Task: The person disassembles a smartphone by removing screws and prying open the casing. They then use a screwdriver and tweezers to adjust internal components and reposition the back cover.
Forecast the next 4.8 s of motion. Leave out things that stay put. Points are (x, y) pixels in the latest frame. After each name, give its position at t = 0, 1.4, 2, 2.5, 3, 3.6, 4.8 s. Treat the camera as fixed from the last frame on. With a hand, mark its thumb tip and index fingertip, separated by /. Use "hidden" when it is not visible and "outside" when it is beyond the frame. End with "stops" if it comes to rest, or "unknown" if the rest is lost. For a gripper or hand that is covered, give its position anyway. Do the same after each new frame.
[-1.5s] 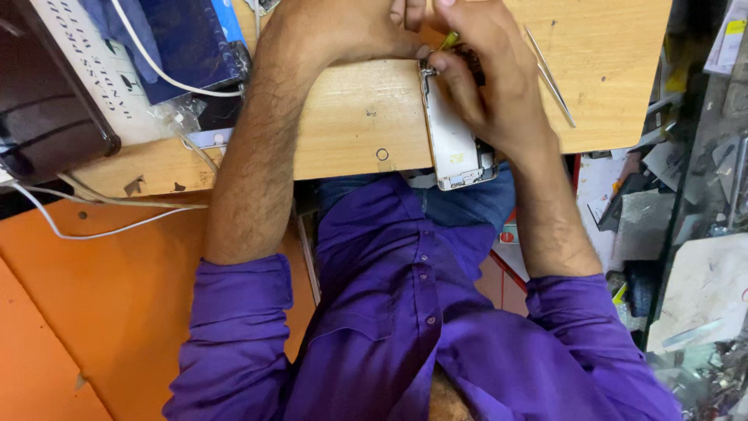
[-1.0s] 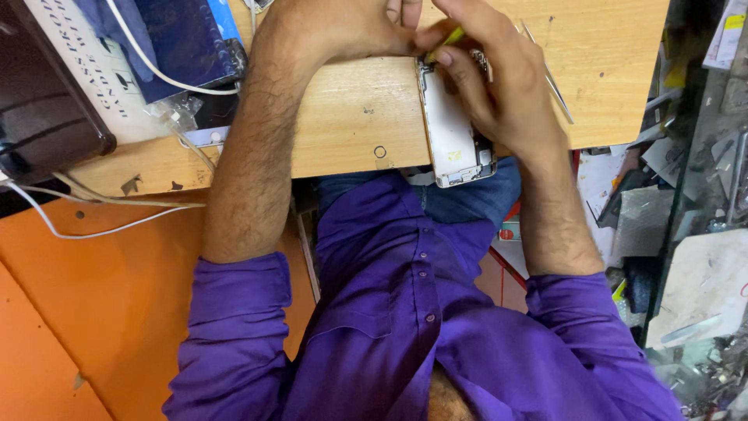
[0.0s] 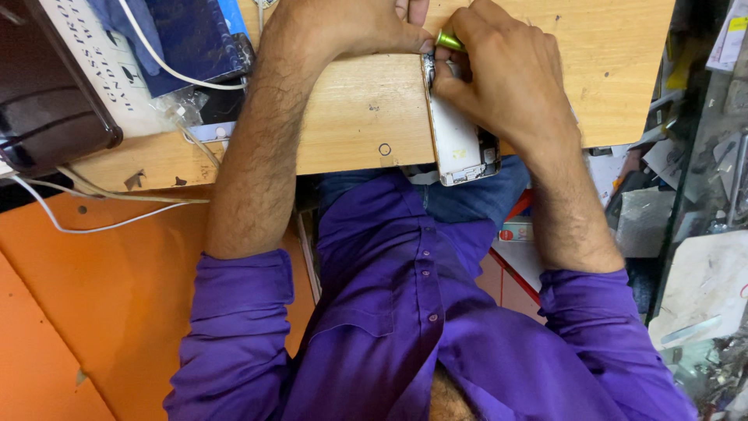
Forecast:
yellow-green precision screwdriver: (453, 43) (464, 40) (463, 42) (468, 42) (465, 45) (464, 70) (477, 60)
left hand: (430, 44)/(405, 25) (418, 43)/(395, 25) (427, 97)/(423, 54) (430, 92)/(422, 68) (429, 96)/(427, 60) (429, 107)/(431, 70) (436, 99)/(442, 66)
right hand: (445, 64)/(459, 49) (445, 52)/(454, 41) (448, 62)/(455, 47) (443, 57)/(452, 49) (448, 49)/(440, 40) (467, 76)/(461, 61) (458, 62)/(471, 51)

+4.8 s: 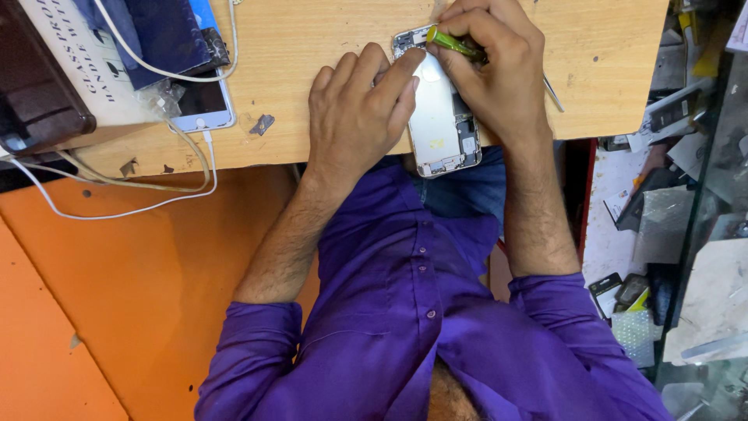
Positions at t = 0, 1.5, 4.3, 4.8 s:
yellow-green precision screwdriver: (455, 44) (505, 33) (468, 23) (498, 24)
left hand: (414, 84)/(417, 50) (414, 47)/(410, 33) unknown
right hand: (436, 47)/(447, 35) (483, 16)/(495, 9) (457, 36)/(462, 21) (511, 20)/outside

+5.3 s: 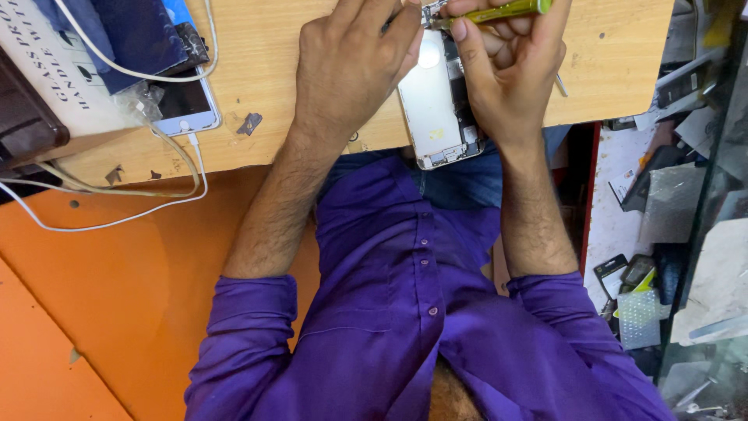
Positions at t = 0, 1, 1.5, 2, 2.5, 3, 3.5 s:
yellow-green precision screwdriver: (497, 12) (482, 62) (459, 85) (451, 82) (451, 83) (451, 80) (465, 79)
left hand: (411, 30)/(410, 6) (405, 35)/(402, 17) (393, 34)/(395, 20) (388, 31)/(394, 18) (385, 42)/(399, 25) (386, 48)/(396, 31) (390, 49)/(399, 30)
right hand: (461, 20)/outside (451, 44)/(489, 48) (432, 70)/(469, 86) (423, 77)/(461, 88) (421, 78)/(461, 89) (423, 72)/(462, 86) (440, 62)/(474, 80)

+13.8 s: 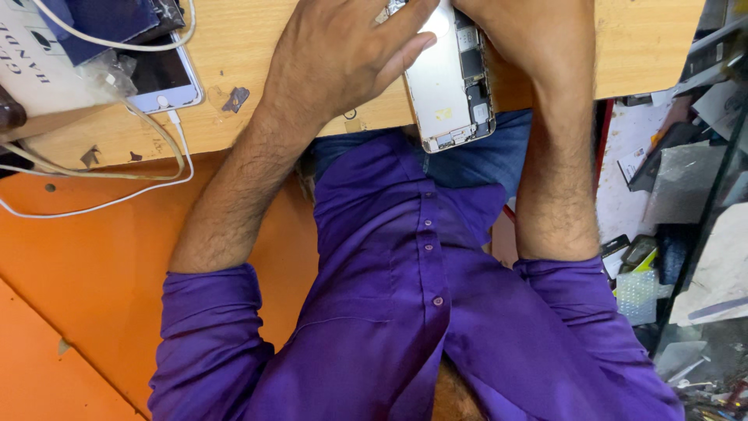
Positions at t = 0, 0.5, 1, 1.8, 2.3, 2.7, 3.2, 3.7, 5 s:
opened silver smartphone chassis: (443, 64) (444, 63) (447, 61) (464, 64) (449, 54) (459, 61) (427, 76) stops
yellow-green precision screwdriver: hidden (581, 1) (535, 50) (538, 50) (607, 17) (590, 18) (555, 32) (530, 27) (513, 27)
left hand: (412, 49)/outside (413, 47)/outside (441, 16)/outside (495, 26)/outside outside outside (414, 48)/(411, 10) (420, 39)/(412, 26) (411, 40)/(402, 31)

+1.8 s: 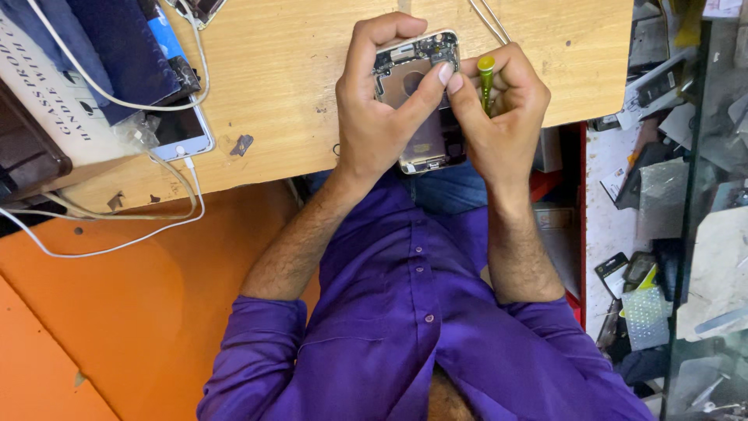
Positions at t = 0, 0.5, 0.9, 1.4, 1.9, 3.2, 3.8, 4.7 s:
opened silver smartphone chassis: (425, 102) (412, 95) (419, 101) (396, 114) (400, 115) (402, 114) (397, 115) (403, 117)
yellow-green precision screwdriver: (486, 87) (539, 57) (525, 59) (492, 73) (470, 71) (457, 72) (448, 73) hidden
left hand: (444, 71)/(414, 36) (421, 50)/(394, 27) (425, 53)/(413, 39) (384, 92)/(377, 64) (388, 85)/(379, 76) (381, 86)/(373, 80) (384, 82)/(372, 75) (380, 81)/(369, 71)
right hand: (458, 81)/(476, 83) (558, 56)/(570, 21) (490, 70)/(570, 44) (458, 77)/(538, 60) (440, 78)/(525, 49) (433, 80)/(504, 44) (423, 83)/(474, 44) (530, 27)/(538, 1)

